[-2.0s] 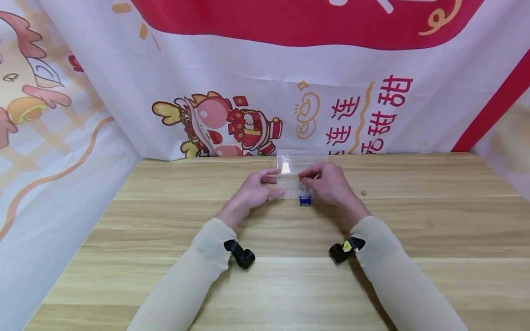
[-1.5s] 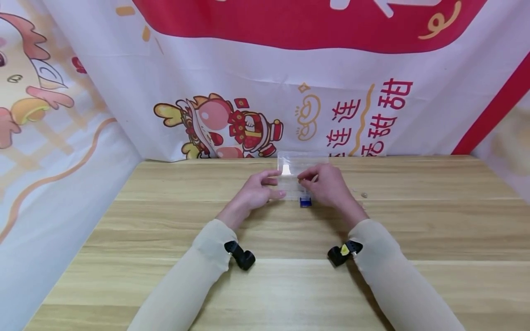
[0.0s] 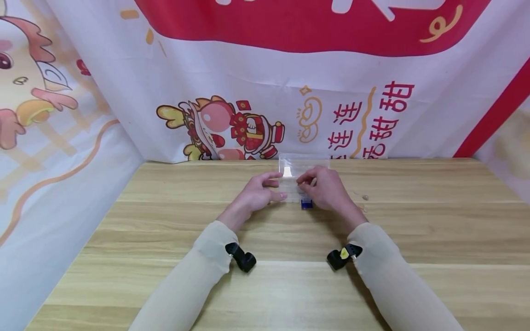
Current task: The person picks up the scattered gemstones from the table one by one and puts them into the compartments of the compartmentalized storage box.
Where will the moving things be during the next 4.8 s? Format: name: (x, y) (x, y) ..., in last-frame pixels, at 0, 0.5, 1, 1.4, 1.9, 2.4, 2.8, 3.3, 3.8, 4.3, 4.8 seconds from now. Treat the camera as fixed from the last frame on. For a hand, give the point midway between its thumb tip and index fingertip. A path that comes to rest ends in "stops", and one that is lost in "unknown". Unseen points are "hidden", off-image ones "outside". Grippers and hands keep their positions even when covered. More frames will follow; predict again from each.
right hand: (294, 185) (295, 185) (294, 186) (295, 185) (299, 181) (315, 177) (335, 177) (350, 186) (357, 196) stops

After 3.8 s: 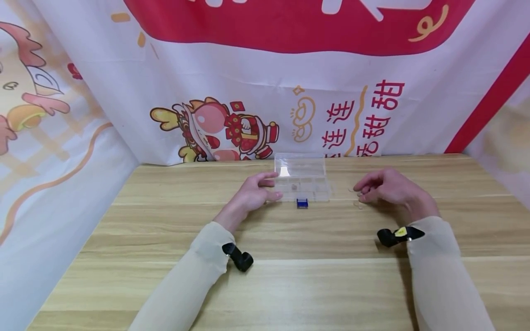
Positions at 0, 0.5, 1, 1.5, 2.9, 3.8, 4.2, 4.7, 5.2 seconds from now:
small grayish gemstone: (359, 194) (358, 194) (356, 193) (355, 189) (317, 169) (295, 171) (289, 174) stops
right hand: (352, 194) (351, 194) (352, 194) (351, 191) (314, 170) (293, 172) (286, 176) stops

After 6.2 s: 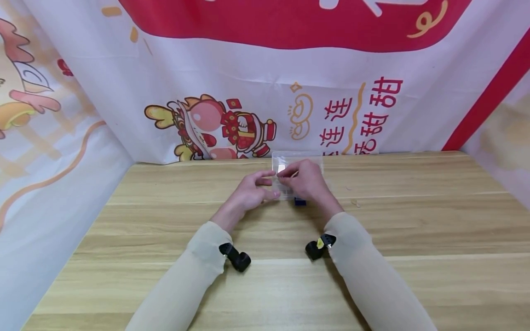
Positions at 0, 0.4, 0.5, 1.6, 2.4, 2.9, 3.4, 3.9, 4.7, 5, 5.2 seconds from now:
right hand: (275, 178) (275, 179) (274, 179) (275, 181) (276, 181) (276, 181) (276, 182) (277, 181) (310, 169) (319, 177) (327, 179)

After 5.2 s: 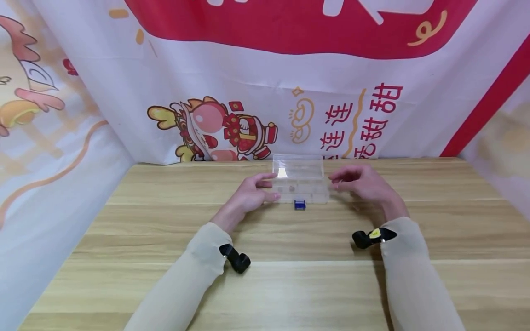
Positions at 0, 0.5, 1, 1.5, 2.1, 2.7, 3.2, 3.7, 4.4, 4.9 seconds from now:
small clear gemstone: (348, 192) (348, 192) (348, 192) (347, 191) (346, 187) (340, 178) (334, 180) (327, 182) (322, 186) (322, 187)
right hand: (327, 182) (341, 191) (342, 191) (342, 190) (343, 186) (339, 178) (333, 178) (325, 181) (321, 188) (322, 188)

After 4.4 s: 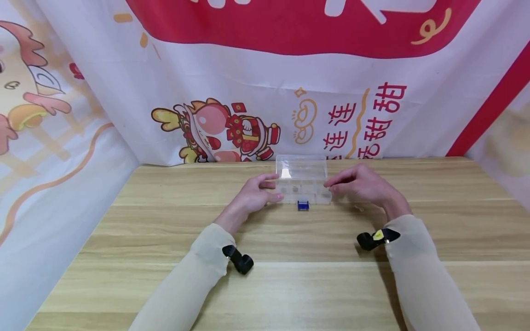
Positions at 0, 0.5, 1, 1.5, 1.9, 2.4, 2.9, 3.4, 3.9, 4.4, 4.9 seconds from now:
right hand: (324, 188) (325, 189) (324, 190) (323, 190) (323, 189) (323, 189) (323, 190) (324, 188) (336, 184) (357, 202) (356, 207)

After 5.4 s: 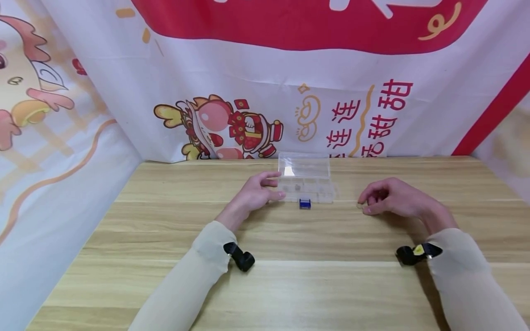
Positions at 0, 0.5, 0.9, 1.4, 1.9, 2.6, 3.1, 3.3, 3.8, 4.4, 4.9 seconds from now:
pale amber gemstone: (360, 206) (360, 207) (359, 196) (352, 180) (340, 178) (329, 180) (320, 183) (318, 184) (315, 190) stops
right hand: (356, 207) (357, 205) (356, 195) (347, 179) (337, 178) (326, 180) (317, 183) (316, 185) (313, 191) stops

